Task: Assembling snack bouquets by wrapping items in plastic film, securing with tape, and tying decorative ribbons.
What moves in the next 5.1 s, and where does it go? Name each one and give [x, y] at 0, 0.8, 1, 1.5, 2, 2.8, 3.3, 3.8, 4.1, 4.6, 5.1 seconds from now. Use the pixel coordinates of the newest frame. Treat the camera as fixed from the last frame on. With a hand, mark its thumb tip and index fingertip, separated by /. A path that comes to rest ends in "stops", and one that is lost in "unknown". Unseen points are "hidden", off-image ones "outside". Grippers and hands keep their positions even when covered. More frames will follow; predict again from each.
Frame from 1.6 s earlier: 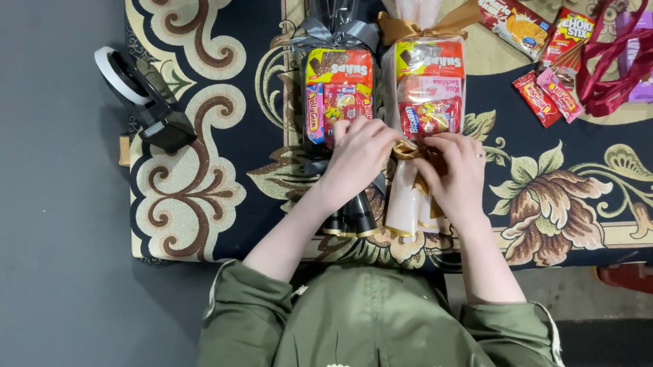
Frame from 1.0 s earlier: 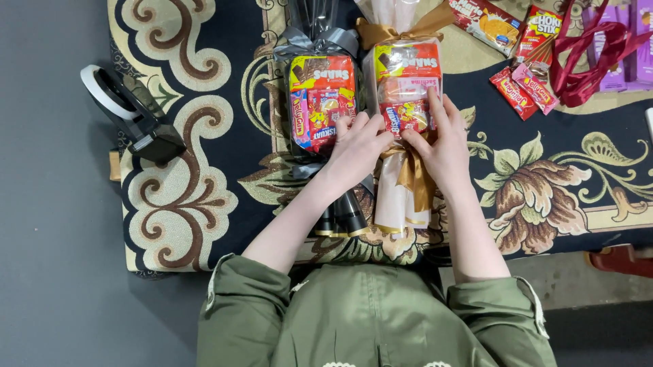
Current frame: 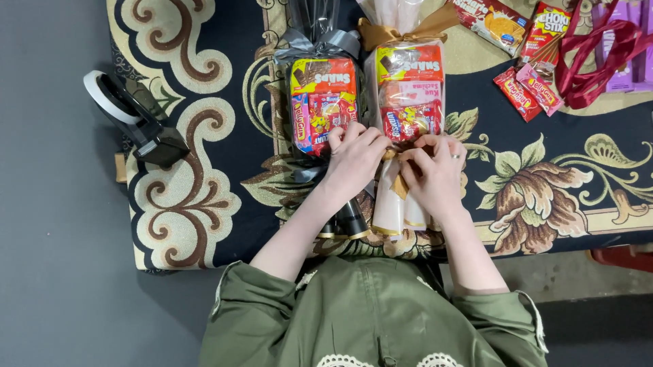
brown Marie biscuit packet: [492, 21] [492, 21] [492, 21] [492, 21] [492, 21] [485, 22] [508, 43] [515, 55] stops
Choki Stix packet: [546, 34] [546, 34] [546, 34] [546, 34] [546, 34] [546, 34] [546, 29] [557, 25] stops
small red candy packet: [518, 94] [518, 94] [518, 94] [518, 94] [518, 94] [518, 94] [518, 94] [526, 102] [561, 93] [579, 55] [536, 52]
small pink candy packet: [540, 89] [540, 89] [540, 89] [540, 89] [540, 89] [540, 89] [540, 89] [540, 89] [559, 74] [581, 41] [552, 43]
left hand: [382, 147]/[387, 146] [385, 160]/[386, 158] [392, 164]/[387, 164] [338, 137]/[340, 132] [302, 176]/[302, 175] [282, 165]/[281, 155] [279, 160]/[284, 153] [332, 160]/[338, 150] [317, 160]/[320, 145] [318, 162]/[321, 148] [348, 158]/[353, 143]
right hand: [402, 160]/[405, 158] [407, 164]/[406, 165] [407, 164]/[404, 166] [399, 168]/[397, 166] [350, 203]/[349, 196] [483, 71]/[502, 37] [493, 68]/[518, 63] [519, 127]/[536, 112] [545, 114]/[560, 111] [561, 70]/[591, 62] [425, 116]/[440, 103]

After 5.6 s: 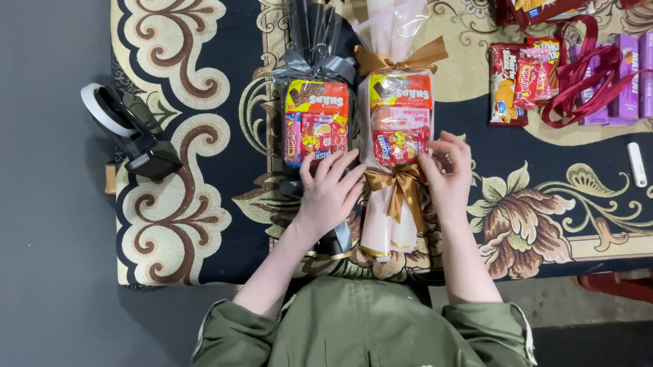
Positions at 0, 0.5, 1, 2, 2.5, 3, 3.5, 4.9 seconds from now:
left hand: [363, 179]/[368, 164] [368, 168]/[369, 161] [348, 159]/[351, 150] [385, 175]/[365, 171] [379, 180]/[378, 170] [384, 180]/[377, 172] [371, 167]/[373, 164] [385, 208]/[388, 180]
right hand: [422, 153]/[431, 143] [389, 163]/[383, 160] [407, 168]/[400, 151] [428, 175]/[433, 175] [426, 178]/[432, 175] [424, 179]/[427, 178] [427, 179]/[434, 177] [397, 223]/[414, 228]

